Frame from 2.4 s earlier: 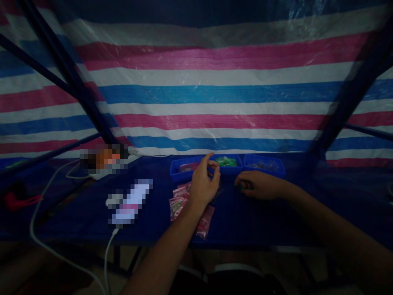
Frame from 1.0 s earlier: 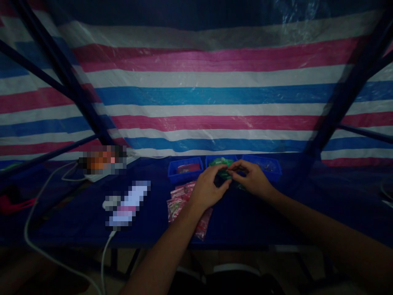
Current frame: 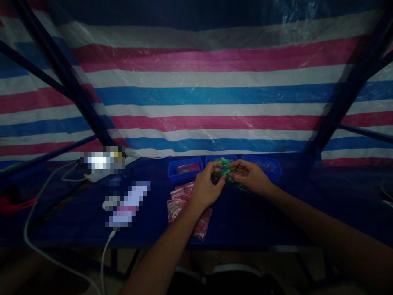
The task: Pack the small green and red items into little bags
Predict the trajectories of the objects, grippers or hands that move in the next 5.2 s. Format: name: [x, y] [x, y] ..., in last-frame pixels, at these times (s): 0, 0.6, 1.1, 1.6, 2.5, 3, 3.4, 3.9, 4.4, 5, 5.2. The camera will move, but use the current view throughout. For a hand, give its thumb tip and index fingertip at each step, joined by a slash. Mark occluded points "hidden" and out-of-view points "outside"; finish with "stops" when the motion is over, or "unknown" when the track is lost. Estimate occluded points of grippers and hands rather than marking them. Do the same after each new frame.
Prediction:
left hand: [226, 177]/[224, 168] [231, 180]/[229, 168] [224, 175]/[225, 166] [233, 182]/[232, 167] [224, 172]/[223, 163] [220, 172]/[222, 162] [222, 172]/[222, 161] [224, 172]/[223, 166] [225, 174]/[222, 166] [232, 181]/[230, 170] [224, 174]/[224, 169]
right hand: [230, 176]/[229, 169] [229, 173]/[229, 169] [228, 176]/[228, 170] [231, 171]/[232, 167] [231, 170]/[235, 166] [231, 169]/[228, 169] [229, 172]/[229, 162] [228, 175]/[230, 170] [227, 177]/[230, 171] [231, 169]/[231, 168] [232, 168]/[228, 170]

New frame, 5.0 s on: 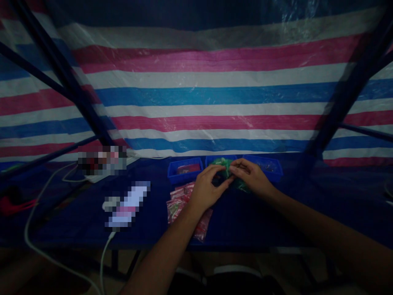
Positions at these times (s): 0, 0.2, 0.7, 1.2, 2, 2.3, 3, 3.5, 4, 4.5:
small clear bag of green items: [226, 170] [222, 169] [220, 168] [222, 168] [225, 167] [242, 143] [225, 163] hidden hidden hidden
left hand: [232, 181]/[231, 170] [224, 174]/[224, 170] [220, 170]/[218, 160] [221, 171]/[215, 158] [222, 172]/[216, 158] [228, 183]/[228, 179] [220, 184]/[229, 181] [221, 184]/[223, 180] [220, 181]/[226, 178] [225, 174]/[228, 171]
right hand: [231, 169]/[231, 168] [232, 169]/[228, 171] [230, 174]/[223, 172] [232, 169]/[227, 168] [237, 163]/[230, 163] [250, 153]/[246, 143] [231, 173]/[227, 169] [234, 168]/[230, 161] [234, 167]/[231, 162] [228, 178]/[226, 168]

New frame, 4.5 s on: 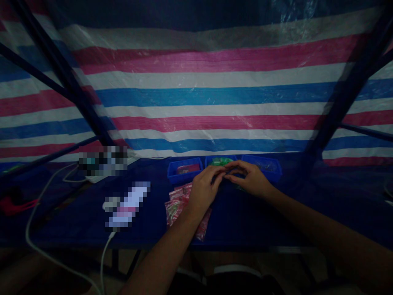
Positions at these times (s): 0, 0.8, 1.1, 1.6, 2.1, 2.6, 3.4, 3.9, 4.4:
left hand: [224, 175]/[228, 171] [225, 176]/[222, 161] [224, 175]/[223, 163] [224, 175]/[223, 162] [224, 175]/[223, 164] [226, 176]/[225, 160] [226, 175]/[228, 169] [228, 178]/[227, 168] [221, 173]/[224, 171]
right hand: [228, 178]/[225, 168] [229, 173]/[231, 165] [229, 174]/[230, 166] [229, 174]/[230, 167] [228, 173]/[230, 166] [230, 172]/[230, 169] stops

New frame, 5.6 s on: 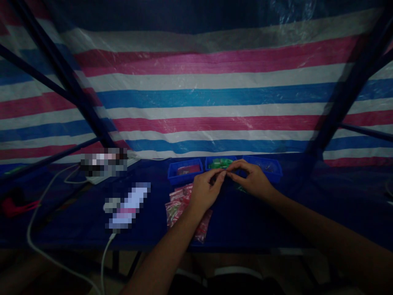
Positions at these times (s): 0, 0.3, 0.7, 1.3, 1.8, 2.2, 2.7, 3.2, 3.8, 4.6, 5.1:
small clear bag of green items: [242, 188] [242, 188] [242, 188] [242, 188] [242, 188] [242, 188] [242, 188] [239, 187] [231, 184] [226, 176] [224, 172]
small clear bag with dark pieces: [225, 172] [225, 171] [224, 172] [228, 166] [258, 134] hidden hidden hidden hidden hidden hidden
left hand: [225, 174]/[228, 171] [220, 172]/[221, 169] [221, 172]/[216, 162] [223, 173]/[220, 164] [236, 192]/[239, 186] [241, 205]/[246, 190] [240, 202]/[242, 191] [228, 187]/[231, 186] [225, 186]/[230, 177] [226, 180]/[225, 166] [226, 180]/[224, 165]
right hand: [230, 174]/[228, 171] [231, 171]/[230, 167] [231, 172]/[226, 168] [237, 163]/[231, 161] [256, 148]/[261, 133] [244, 164]/[245, 165] [245, 165]/[247, 167] [234, 189]/[231, 184] [232, 185]/[227, 183] [231, 179]/[229, 169] [230, 179]/[231, 169]

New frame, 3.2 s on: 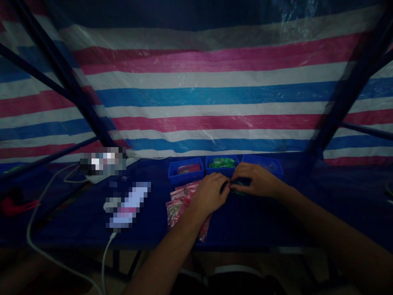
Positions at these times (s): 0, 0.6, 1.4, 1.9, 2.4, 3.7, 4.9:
small clear bag of green items: [240, 186] [233, 184] [227, 175] [225, 171] stops
left hand: [229, 186]/[232, 186] [226, 185]/[230, 177] [226, 179]/[226, 165] stops
right hand: [235, 188]/[232, 183] [233, 185]/[227, 183] [231, 178]/[230, 168] [231, 178]/[231, 168] [231, 178]/[230, 169] stops

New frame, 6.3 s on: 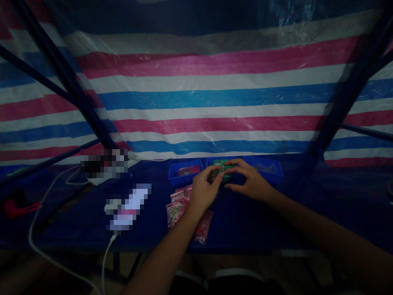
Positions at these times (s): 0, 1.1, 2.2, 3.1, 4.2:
small clear bag of green items: [225, 175] [227, 176] [227, 178] [224, 173] [222, 164]
left hand: [224, 174]/[223, 169] [226, 177]/[226, 171] [227, 177]/[225, 172] [222, 177]/[223, 169] [220, 173]/[218, 160]
right hand: [228, 185]/[224, 174] [230, 179]/[228, 169] [229, 180]/[227, 172] [227, 180]/[225, 174] [230, 171]/[226, 168]

